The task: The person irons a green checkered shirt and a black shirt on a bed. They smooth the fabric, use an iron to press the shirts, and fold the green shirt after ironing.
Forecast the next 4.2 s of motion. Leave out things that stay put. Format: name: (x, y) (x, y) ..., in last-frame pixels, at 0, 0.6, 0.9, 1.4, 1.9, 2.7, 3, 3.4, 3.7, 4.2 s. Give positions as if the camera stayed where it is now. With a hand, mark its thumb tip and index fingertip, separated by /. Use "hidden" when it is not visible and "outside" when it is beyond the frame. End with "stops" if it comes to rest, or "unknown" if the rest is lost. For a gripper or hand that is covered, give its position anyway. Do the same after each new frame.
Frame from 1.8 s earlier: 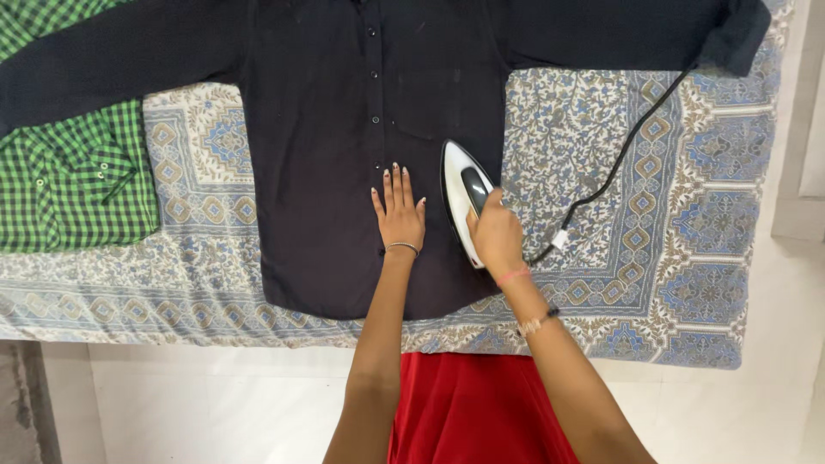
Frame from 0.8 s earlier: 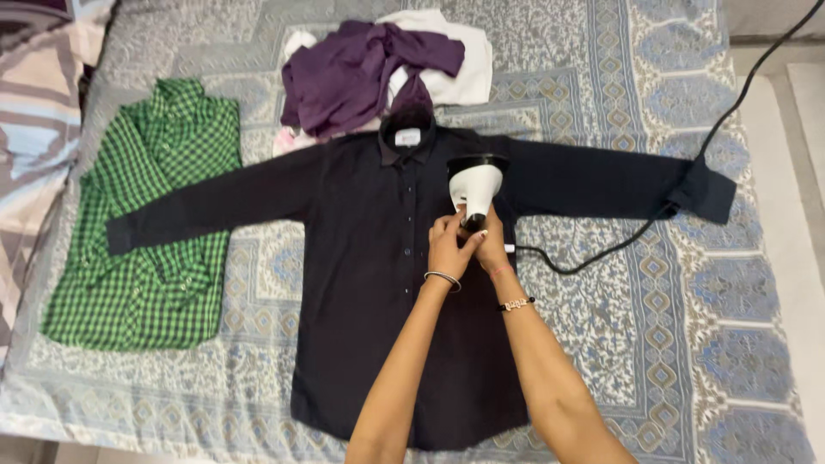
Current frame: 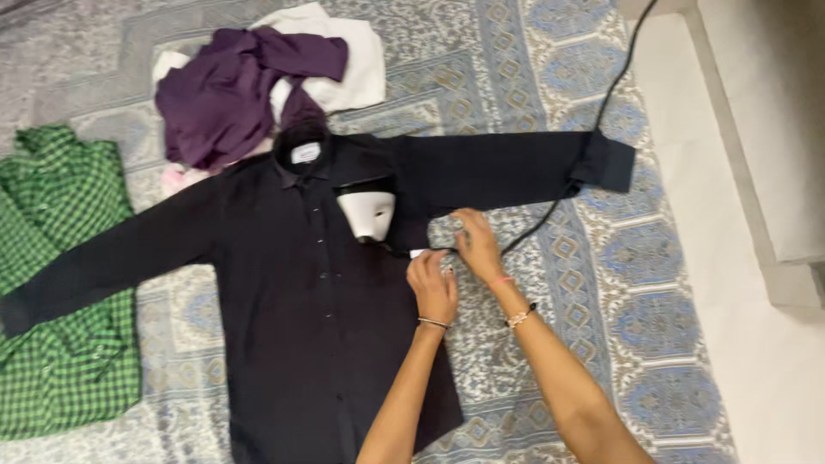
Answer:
white and black iron: (367, 211) (367, 211) (367, 211) (367, 211) (367, 211) (367, 211) (358, 217) (350, 270) (345, 277) (361, 288)
black long-sleeved shirt: (329, 303) (345, 314) (348, 319) (343, 315) (331, 321) (322, 286) stops
black iron power cord: (528, 232) (503, 262) (513, 264) (514, 258) (518, 255) (543, 220) stops
left hand: (449, 270)/(442, 252) (549, 223)/(544, 209) (572, 234)/(573, 226) (583, 234)/(575, 232) (584, 211)/(584, 206) (456, 245)/(433, 237) (382, 250)/(353, 233) (341, 305)/(323, 278) (339, 311)/(322, 283) (336, 310)/(320, 284)
right hand: (458, 233)/(455, 215) (588, 176)/(590, 171) (563, 171)/(560, 170) (585, 195)/(598, 179) (636, 207)/(644, 207) (498, 221)/(498, 199) (380, 257)/(382, 234) (352, 271)/(369, 262) (348, 265)/(373, 261) (370, 275)/(396, 267)

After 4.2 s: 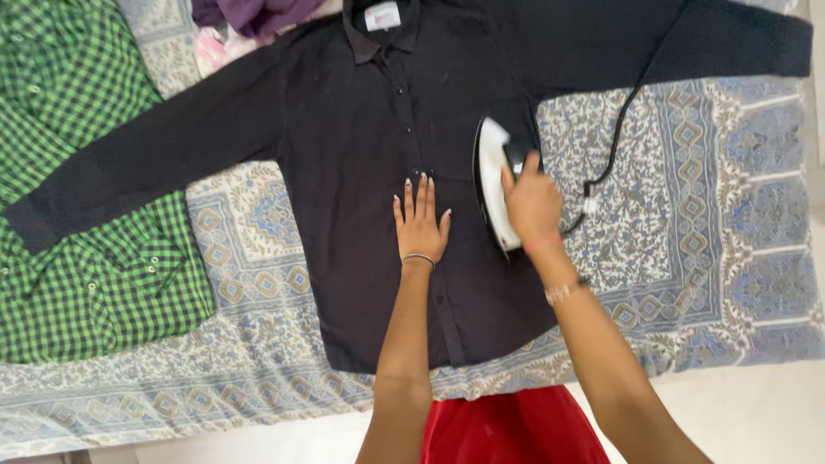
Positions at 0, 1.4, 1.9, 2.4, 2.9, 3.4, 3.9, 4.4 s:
white and black iron: (500, 183) (532, 313) (545, 332) (545, 356) (419, 355) (399, 346) (374, 351) (397, 256)
black long-sleeved shirt: (412, 161) (412, 161) (412, 161) (412, 161) (444, 176) (441, 167) (439, 168) (433, 163)
left hand: (448, 209)/(427, 179) (474, 307)/(455, 283) (468, 309)/(450, 283) (439, 319)/(422, 296) (359, 319)/(345, 321) (351, 324)/(344, 326) (344, 330)/(340, 329) (354, 299)/(359, 266)
right hand: (502, 168)/(533, 159) (523, 314)/(540, 293) (547, 328)/(548, 307) (555, 346)/(548, 330) (427, 342)/(415, 327) (409, 345)/(401, 327) (390, 346)/(385, 335) (394, 261)/(411, 231)

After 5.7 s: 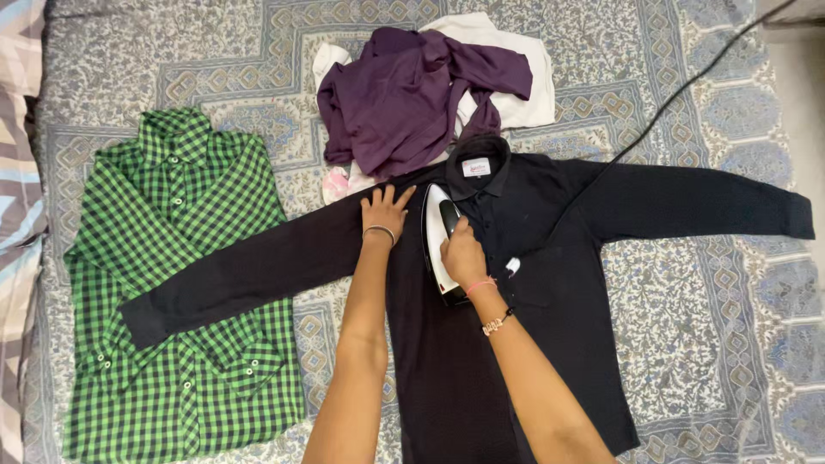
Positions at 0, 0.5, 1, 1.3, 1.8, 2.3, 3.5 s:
white and black iron: (445, 240) (441, 226) (431, 251) (433, 276) (432, 277) (446, 329) (491, 422)
black long-sleeved shirt: (500, 296) (496, 289) (494, 292) (502, 280) (508, 294) (524, 332) (533, 324)
left hand: (407, 211)/(411, 183) (400, 177)/(388, 167) (377, 208)/(366, 194) (370, 182)/(363, 180) (398, 283)/(381, 275) (417, 359)/(405, 359) outside
right hand: (446, 242)/(465, 222) (441, 227)/(461, 207) (435, 255)/(449, 231) (438, 286)/(451, 268) (436, 282)/(451, 263) (448, 334)/(462, 310) (502, 434)/(497, 410)

